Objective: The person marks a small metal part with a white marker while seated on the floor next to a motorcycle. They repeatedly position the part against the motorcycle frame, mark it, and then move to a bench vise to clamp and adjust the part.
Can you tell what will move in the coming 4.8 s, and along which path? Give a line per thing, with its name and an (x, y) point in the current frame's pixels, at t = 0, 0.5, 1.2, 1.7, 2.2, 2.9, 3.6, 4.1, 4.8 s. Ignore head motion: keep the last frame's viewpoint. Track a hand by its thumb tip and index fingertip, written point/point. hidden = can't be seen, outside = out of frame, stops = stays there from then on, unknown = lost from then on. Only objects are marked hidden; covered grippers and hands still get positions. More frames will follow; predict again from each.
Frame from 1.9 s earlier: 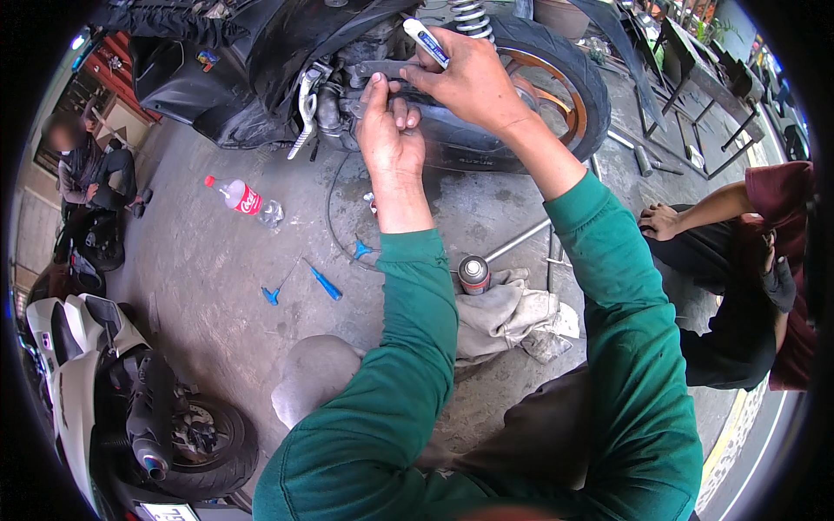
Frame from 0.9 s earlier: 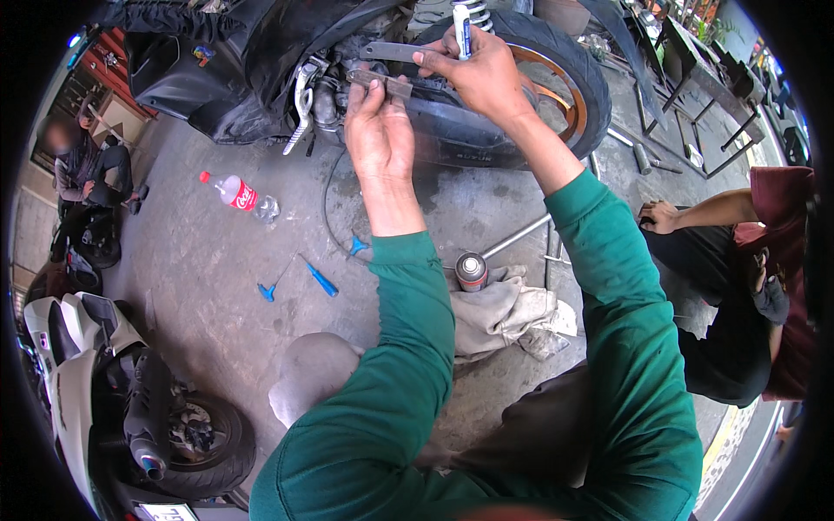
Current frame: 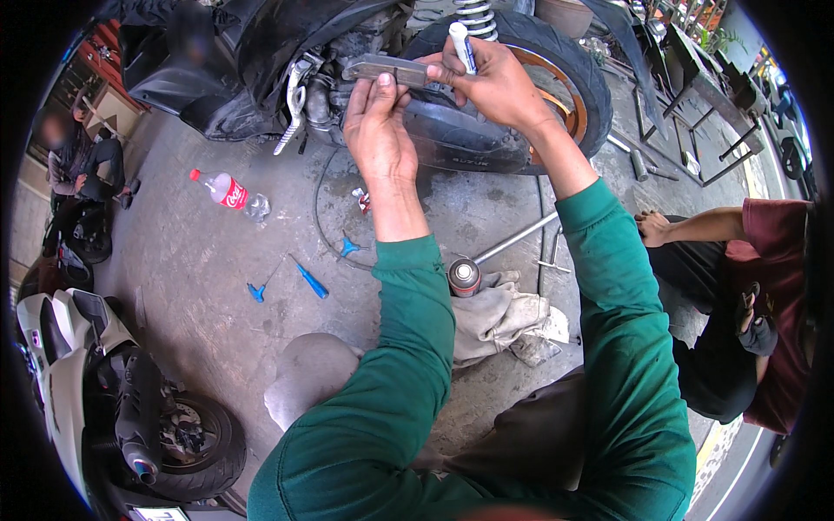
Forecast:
white marker pen: (463, 47) (465, 39) (460, 37) (466, 33) (475, 32) (483, 37) (401, 40) (484, 27) (472, 22)
flat gray metal plate with hole: (395, 63) (400, 64) (402, 54) (390, 61) (395, 61) (398, 56) (348, 63) (425, 34) (414, 29)
flat gray metal plate with hole: (388, 73) (393, 76) (385, 90) (386, 80) (387, 79) (386, 82) (354, 86) (371, 76) (396, 62)
left hand: (387, 76)/(377, 67) (395, 78)/(387, 69) (380, 86)/(378, 80) (386, 78)/(377, 70) (387, 79)/(380, 73) (383, 80)/(380, 74) (333, 84)/(340, 80) (363, 44)/(379, 40) (378, 30)/(394, 31)
right hand: (426, 70)/(457, 76) (432, 66)/(455, 73) (431, 49)/(452, 64) (424, 56)/(457, 66) (432, 48)/(466, 64) (437, 44)/(465, 59) (371, 56)/(388, 61) (448, 31)/(453, 32) (436, 28)/(446, 29)

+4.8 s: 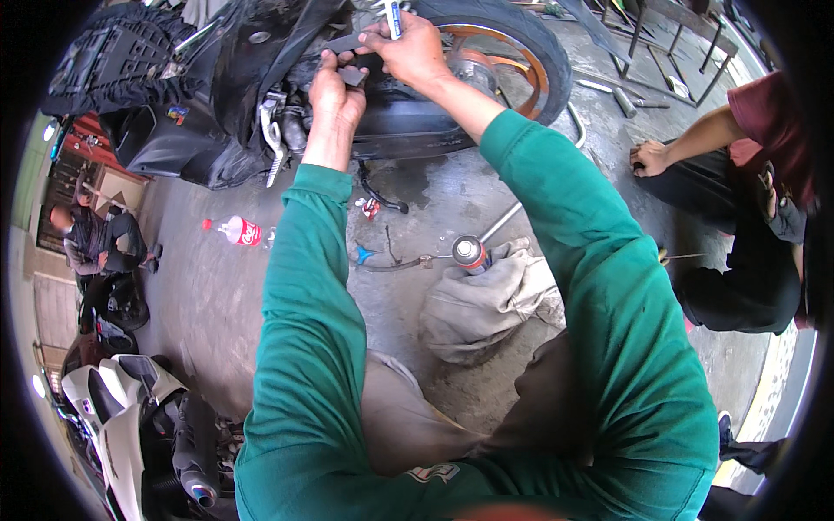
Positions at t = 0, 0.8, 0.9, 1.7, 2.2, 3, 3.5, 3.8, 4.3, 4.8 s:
white marker pen: (394, 18) (399, 25) (420, 18) outside outside (421, 8) (422, 4) (416, 6) (411, 13) (406, 8)
flat gray metal plate with hole: (345, 43) (343, 40) (357, 21) outside outside (341, 3) (341, 1) (349, 3) outside outside
flat gray metal plate with hole: (348, 76) (349, 67) (353, 68) (353, 20) (336, 26) (341, 21) (350, 24) (354, 24) (350, 20) (346, 18)
left hand: (322, 54)/(336, 49) (325, 42)/(343, 40) (324, 44)/(348, 37) (348, 24)/(342, 5) (296, 27)/outside (320, 21)/(315, 1) (327, 17)/(320, 2) (333, 13)/(326, 6) (329, 9)/(322, 5) (326, 8)/(318, 3)
right hand: (363, 36)/(373, 33) (361, 29)/(361, 13) (378, 22)/(382, 10) outside outside (360, 8)/outside (365, 1)/outside outside (362, 1)/outside (351, 1)/outside

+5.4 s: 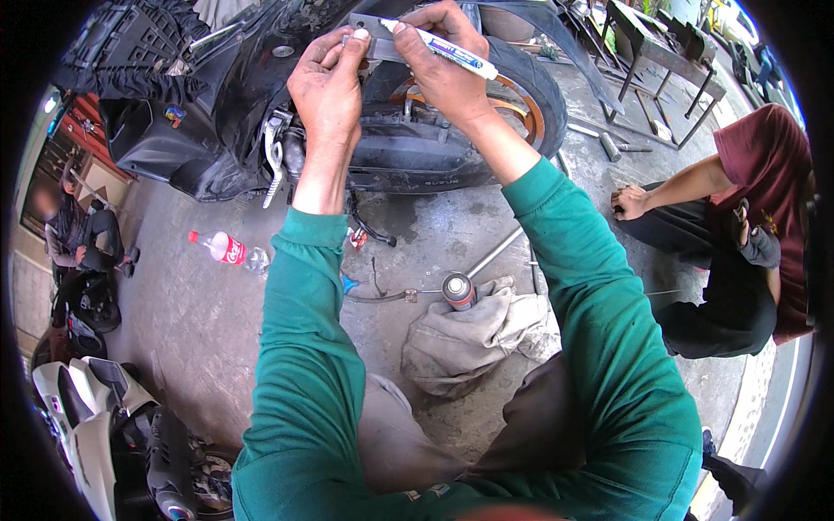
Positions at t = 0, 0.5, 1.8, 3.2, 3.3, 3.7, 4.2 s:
white marker pen: (442, 48) (446, 46) (430, 82) hidden hidden hidden hidden
left hand: (362, 39)/(352, 29) (366, 39)/(357, 31) (371, 71)/(363, 60) unknown
right hand: (397, 30)/(412, 27) (398, 27)/(411, 27) (390, 64)/(403, 49) unknown

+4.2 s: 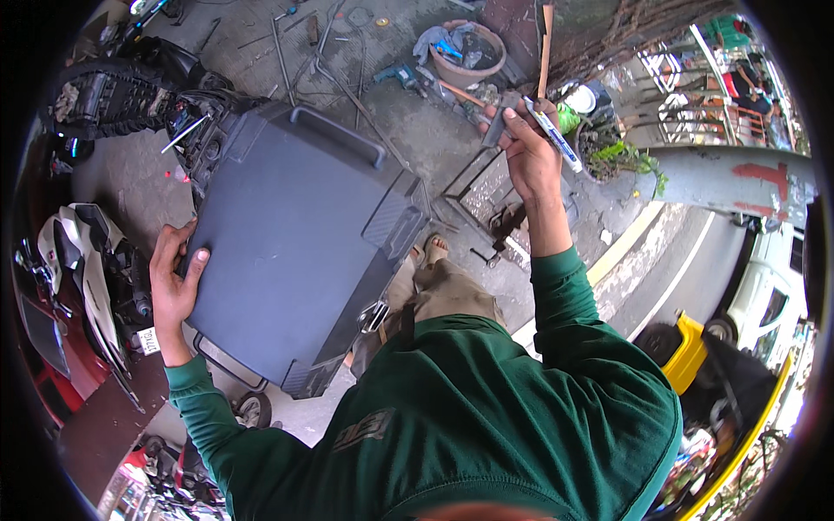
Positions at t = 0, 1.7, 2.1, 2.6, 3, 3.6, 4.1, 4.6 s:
white marker pen: (553, 134) (304, 50) (290, 82) (287, 89) (288, 94) (276, 115) (271, 112) (269, 111)
flat gray metal plate with hole: (499, 120) (296, 74) (284, 88) (273, 101) (279, 109) (263, 133) (252, 126) hidden
left hand: (209, 250)/(195, 221) (182, 285)/(185, 294) (294, 100)/(290, 110) (279, 103)/(284, 109) (283, 109)/(286, 117) (268, 132)/(267, 139) (255, 123)/(253, 131) (250, 122)/(249, 128)
right hand: (509, 116)/(528, 109) (294, 67)/(294, 59) (278, 98)/(280, 91) (269, 103)/(274, 94) (270, 106)/(277, 101) (263, 129)/(266, 123) (257, 122)/(258, 115) (256, 119)/(256, 113)

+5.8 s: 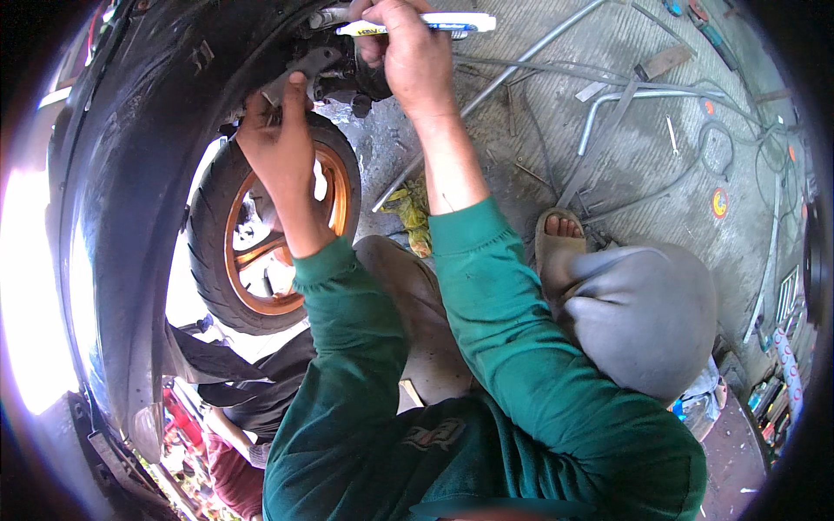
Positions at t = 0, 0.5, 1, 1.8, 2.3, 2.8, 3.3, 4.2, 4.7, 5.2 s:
white marker pen: (420, 23) (442, 60) (424, 73) (401, 57) (443, 38) (471, 36) (472, 38) (483, 42) (464, 51) (452, 59)
flat gray metal plate with hole: (302, 70) (295, 113) (268, 126) (293, 112) (305, 57) (326, 33) (331, 33) (337, 35) (331, 52) (326, 56)
flat gray metal plate with hole: hidden hidden hidden (290, 124) (307, 135) (318, 81) (333, 108) (344, 96) (328, 89) (328, 90)
left hand: (296, 76)/(297, 83) (275, 113)/(274, 108) (255, 120)/(257, 111) (264, 101)/(254, 87) (259, 141)/(290, 67) (316, 93)/(312, 65) (316, 93)/(296, 71) (358, 95)/(349, 76) (343, 83)/(353, 81) (342, 81)/(350, 79)
right hand: (369, 4)/(351, 24) (354, 47)/(338, 62) (320, 77)/(311, 88) (319, 79)/(324, 53) (358, 33)/(370, 12) (383, 26)/outside (388, 23)/outside (396, 29)/outside (378, 35)/(388, 8) (373, 47)/(380, 21)

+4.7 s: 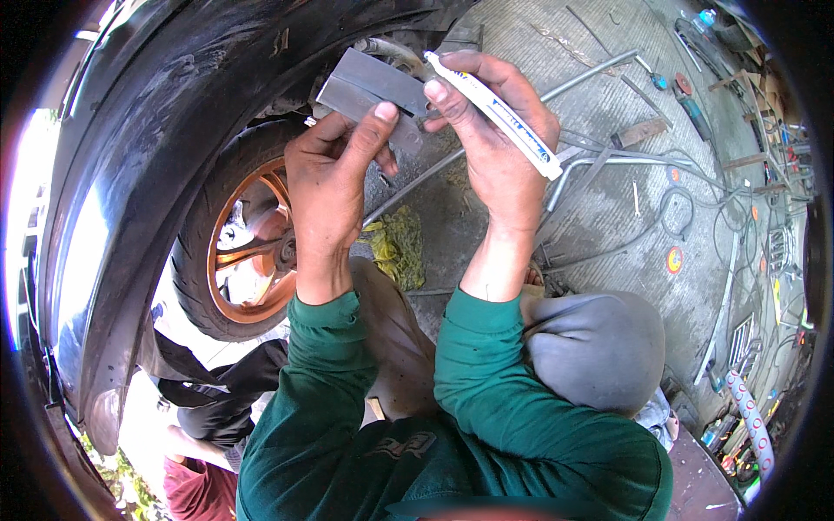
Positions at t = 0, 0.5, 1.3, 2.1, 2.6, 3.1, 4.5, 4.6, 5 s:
white marker pen: (496, 113) (484, 117) (483, 140) (479, 124) (482, 128) (484, 128) (438, 96) (415, 88) (386, 77)
flat gray metal plate with hole: (386, 82) (378, 84) (373, 82) (367, 81) (368, 81) (370, 81) (349, 91) (335, 101) (321, 80)
flat gray metal plate with hole: (369, 113) (368, 114) (361, 114) (361, 113) (362, 113) (364, 113) (334, 131) (305, 149) (299, 120)
left hand: (386, 113)/(390, 112) (385, 110)/(386, 110) (368, 100)/(379, 104) (369, 99)/(376, 99) (370, 101)/(378, 96) (369, 100)/(381, 97) (328, 123)/(339, 118) (309, 131)/(315, 123) (324, 97)/(313, 87)
right hand: (435, 82)/(446, 61) (424, 90)/(435, 69) (423, 111)/(436, 100) (430, 87)/(441, 84) (434, 86)/(439, 84) (443, 88)/(438, 85) (381, 77)/(395, 69) (362, 72)/(376, 66) (349, 56)/(360, 50)

